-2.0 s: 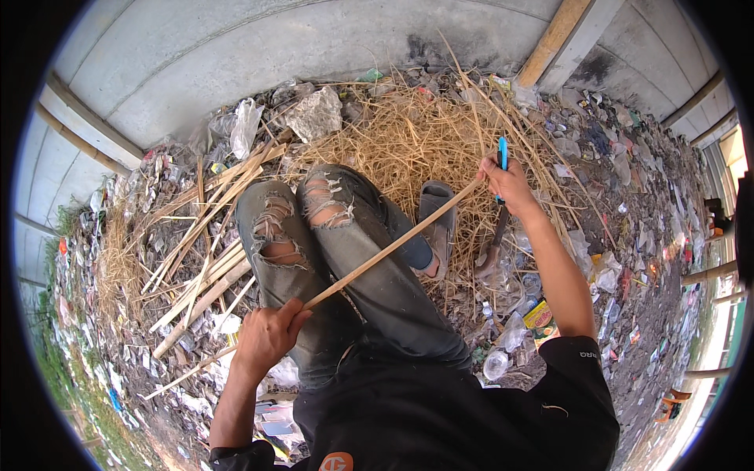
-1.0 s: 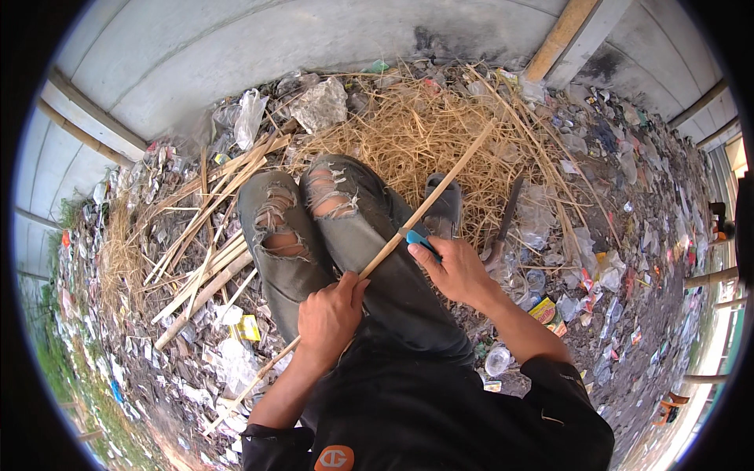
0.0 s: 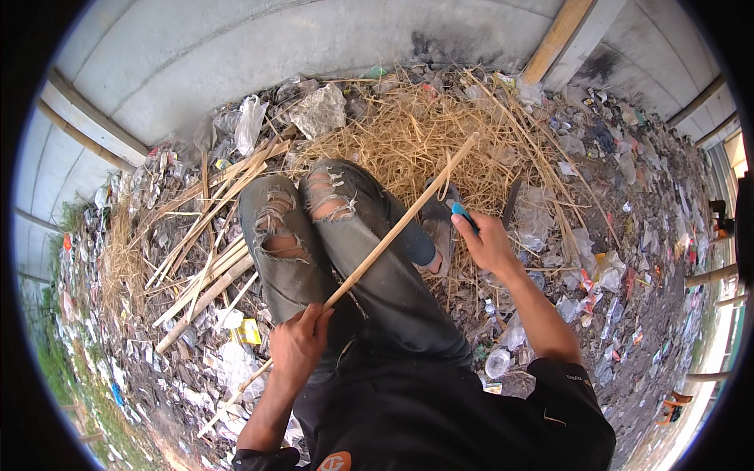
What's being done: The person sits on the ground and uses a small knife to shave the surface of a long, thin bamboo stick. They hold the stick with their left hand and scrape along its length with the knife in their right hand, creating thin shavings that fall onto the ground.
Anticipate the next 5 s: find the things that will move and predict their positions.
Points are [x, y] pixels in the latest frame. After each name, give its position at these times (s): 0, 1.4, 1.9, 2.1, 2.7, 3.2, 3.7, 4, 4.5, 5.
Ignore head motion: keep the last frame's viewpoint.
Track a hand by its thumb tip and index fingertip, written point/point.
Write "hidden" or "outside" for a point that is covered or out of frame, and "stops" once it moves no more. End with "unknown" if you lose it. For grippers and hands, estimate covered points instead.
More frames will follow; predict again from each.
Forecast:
long thin bamboo stick: [348, 285] [340, 287] [328, 286] [324, 286] [321, 289] [318, 291] [319, 290] [319, 295] [307, 296] [299, 296]
blue utility knife: [463, 215] [407, 233] [435, 181] [436, 176] [430, 185] [434, 181] [432, 177] [429, 186] [440, 185] [447, 157]
left hand: [326, 314]/[318, 313] [319, 318]/[314, 307] [301, 323]/[297, 311] [297, 324]/[293, 311] [292, 326]/[289, 311] [292, 328]/[289, 316] [290, 332]/[286, 319] [289, 340]/[288, 332] [278, 331]/[276, 321] [269, 328]/[268, 316]
right hand: [454, 216]/[465, 229] [392, 241]/[416, 250] [425, 185]/[447, 199] [423, 183]/[450, 195] [416, 194]/[435, 207] [422, 187]/[450, 194] [421, 184]/[444, 191] [418, 192]/[441, 193] [418, 195]/[428, 174] [423, 166]/[425, 173]

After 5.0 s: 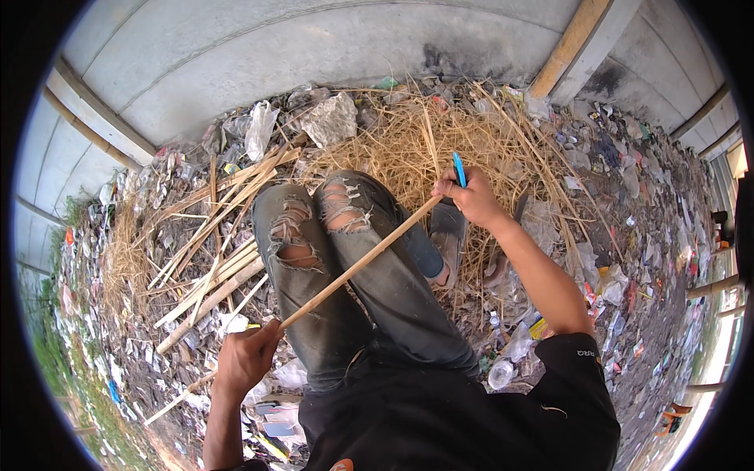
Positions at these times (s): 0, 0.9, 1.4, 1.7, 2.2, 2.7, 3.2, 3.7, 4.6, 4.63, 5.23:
long thin bamboo stick: [310, 305] [304, 305] [309, 299] [311, 298] [320, 296] [342, 289] [354, 279] [335, 306] [345, 288] [343, 289] [330, 298]
blue utility knife: [459, 172] [454, 192] [472, 160] [490, 166] [524, 169] [399, 257] [396, 255] [493, 169] [437, 198] [442, 193] [453, 170]
left hand: [279, 336]/[277, 324] [270, 337]/[268, 327] [268, 334]/[266, 326] [265, 336]/[264, 326] [283, 336]/[279, 321] [331, 310]/[324, 297] [352, 297]/[344, 285] [316, 338]/[309, 326] [340, 307]/[333, 294] [337, 310]/[330, 296] [311, 328]/[309, 312]
right hand: [436, 180]/[437, 187] [434, 198]/[437, 178] [450, 163]/[445, 177] [488, 146]/[480, 162] [518, 162]/[519, 177] [392, 263]/[418, 266] [387, 262]/[414, 264] [483, 166]/[492, 189] [422, 204]/[441, 220] [424, 200]/[443, 217] [450, 170]/[465, 184]

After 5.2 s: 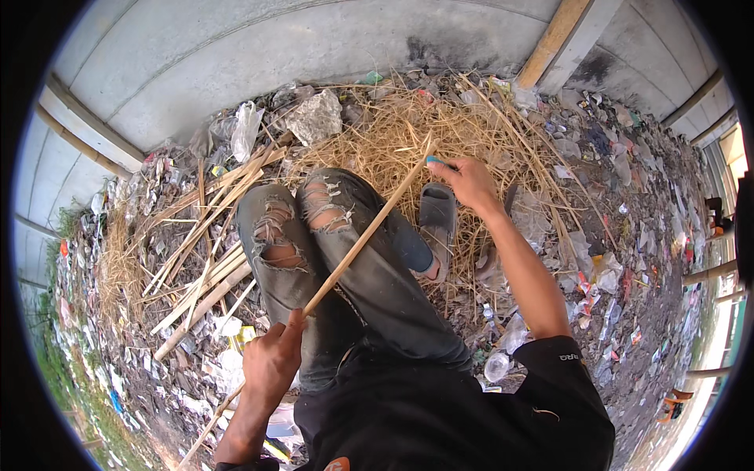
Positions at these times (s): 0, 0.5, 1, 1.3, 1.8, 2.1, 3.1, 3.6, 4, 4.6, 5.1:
long thin bamboo stick: [318, 297] [315, 304] [332, 290] [347, 273] [325, 297] [315, 306] [311, 299] [311, 296] [312, 295] [319, 294] [356, 270]
blue utility knife: [439, 162] [475, 161] [397, 237] [389, 248] [419, 200] [436, 176] [478, 169] [461, 151] [472, 159] [505, 158] [397, 242]
left hand: [300, 328]/[297, 312] [284, 341]/[283, 329] [322, 313]/[319, 296] [338, 295]/[337, 275] [305, 329]/[312, 298] [290, 341]/[299, 313] [281, 333]/[282, 320] [279, 331]/[282, 315] [268, 330]/[277, 311] [292, 327]/[292, 313] [350, 282]/[346, 286]
right hand: [436, 162]/[452, 176] [467, 162]/[476, 183] [389, 241]/[414, 251] [378, 258]/[403, 261] [408, 205]/[426, 216] [425, 179]/[441, 195] [452, 180]/[462, 166] [439, 156]/[440, 158] [454, 148]/[455, 154] [489, 153]/[494, 157] [391, 246]/[409, 252]

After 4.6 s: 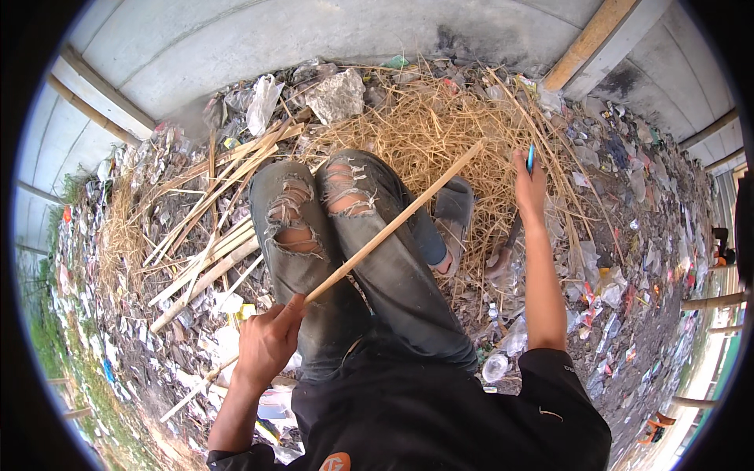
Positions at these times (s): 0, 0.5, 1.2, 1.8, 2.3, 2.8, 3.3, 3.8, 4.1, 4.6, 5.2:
long thin bamboo stick: [331, 280] [372, 259] [361, 267] [363, 268] [355, 277] [354, 279] [353, 281] [347, 286] stops
blue utility knife: [530, 159] [417, 233] [407, 235] [406, 250] [444, 195] [400, 256] [431, 212] [490, 159] [495, 162] [494, 154] [513, 169]
left hand: [299, 313]/[300, 299] [365, 271]/[359, 274] [357, 280]/[352, 284] [360, 279]/[351, 287] [351, 290]/[345, 293] [346, 297]/[342, 297] [343, 301]/[339, 299] [329, 314]/[323, 312] [325, 310]/[319, 310] stops
right hand: [515, 151]/[519, 156] [411, 237]/[427, 245] [398, 243]/[421, 244] [398, 258]/[423, 257] [440, 199]/[456, 215] [392, 264]/[420, 263] [419, 219]/[440, 229] [481, 159]/[492, 175] [483, 162]/[501, 177] [478, 155]/[481, 147] [517, 144]/[505, 161]

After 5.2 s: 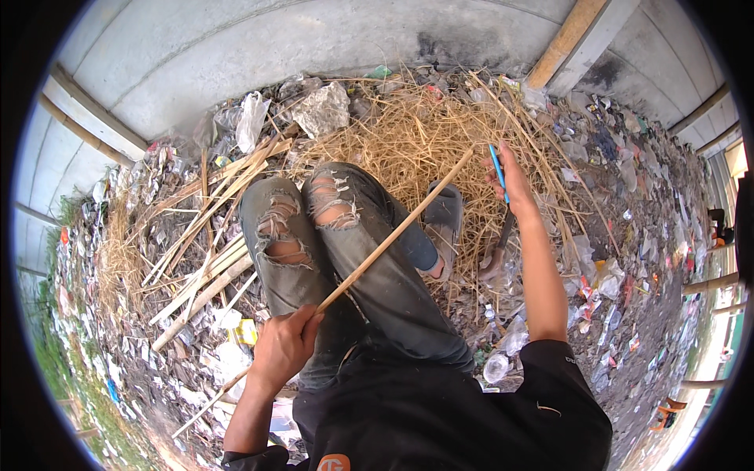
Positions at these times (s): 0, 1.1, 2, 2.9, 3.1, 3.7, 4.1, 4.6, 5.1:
long thin bamboo stick: [338, 291] [338, 292] [345, 290] [350, 288] [350, 285] [360, 277] [360, 277] [365, 269] [359, 277]
blue utility knife: [498, 171] [476, 188] [443, 205] [435, 209] [428, 221] [400, 264] [451, 256] [503, 220] [416, 222]
left hand: [318, 317]/[313, 315] [314, 318]/[309, 314] [328, 316]/[323, 311] [337, 311]/[332, 306] [339, 309]/[333, 301] [352, 297]/[347, 295] [354, 292]/[349, 291] stops
right hand: [500, 145]/[490, 163] [470, 164]/[474, 199] [434, 191]/[437, 224] [425, 200]/[431, 231] [395, 229]/[404, 255] [386, 250]/[415, 278] [454, 233]/[461, 269] [497, 210]/[504, 216] [408, 217]/[417, 232]

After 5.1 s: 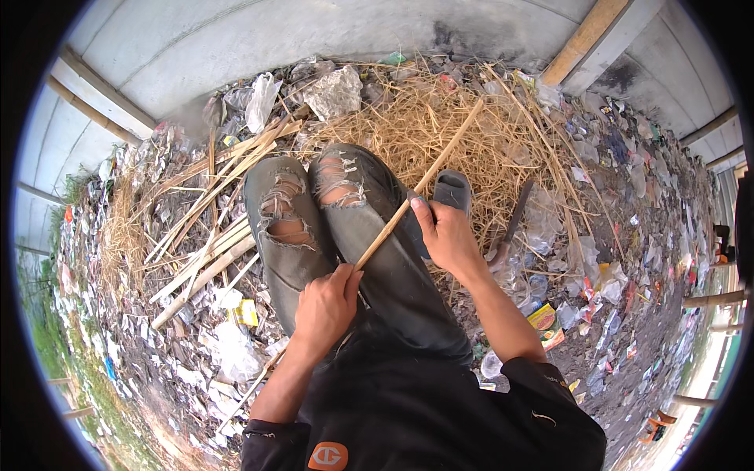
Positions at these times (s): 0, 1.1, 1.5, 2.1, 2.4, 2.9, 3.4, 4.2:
blue utility knife: [423, 208] [424, 241] [425, 244] [424, 242] [421, 232] [436, 220] [403, 256] [423, 203]
left hand: [358, 275]/[350, 276] [365, 274]/[359, 277] [366, 271]/[361, 275] [369, 270]/[364, 273] [370, 270]/[365, 273] [368, 270]/[363, 274] [365, 268]/[359, 268] [362, 269]/[355, 268]
right hand: [415, 203]/[423, 219] [412, 218]/[425, 248] [410, 218]/[428, 250] [412, 216]/[427, 249] [412, 220]/[427, 246] [415, 223]/[426, 236] [381, 265]/[397, 269] [405, 204]/[409, 208]

